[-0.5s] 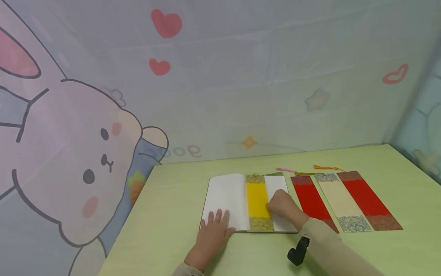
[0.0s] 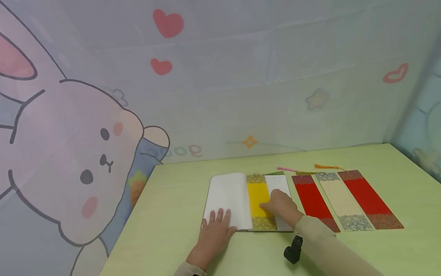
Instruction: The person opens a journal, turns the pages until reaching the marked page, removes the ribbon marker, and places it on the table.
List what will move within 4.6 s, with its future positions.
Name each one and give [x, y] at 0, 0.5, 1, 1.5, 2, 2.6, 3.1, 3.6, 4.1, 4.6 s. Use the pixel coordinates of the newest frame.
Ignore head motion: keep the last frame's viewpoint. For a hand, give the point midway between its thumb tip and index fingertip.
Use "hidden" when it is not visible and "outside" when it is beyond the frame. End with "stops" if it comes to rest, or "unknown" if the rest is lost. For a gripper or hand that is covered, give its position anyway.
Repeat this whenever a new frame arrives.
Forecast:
yellow bookmark with tassel: [260, 202] [261, 201] [270, 202] [278, 202] [286, 199] [298, 198] [312, 195] [328, 191] [340, 196] [357, 188]
right hand: [263, 201] [265, 199] [273, 198] [278, 198] [286, 195] [298, 194] [311, 192] [328, 189] [344, 191] [360, 185]

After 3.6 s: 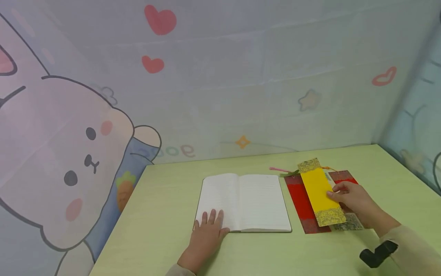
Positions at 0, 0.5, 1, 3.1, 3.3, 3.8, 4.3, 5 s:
yellow bookmark with tassel: [320, 192] [327, 198] [347, 188] hidden [388, 193] stops
brown-covered journal: [240, 202] [239, 205] [240, 203] [241, 202] [240, 202] [241, 201] [243, 200] [261, 198]
left hand: [223, 215] [222, 216] [223, 215] [221, 216] [218, 217] [214, 212] [216, 200] [233, 197]
right hand: [320, 189] [335, 191] [350, 185] unknown

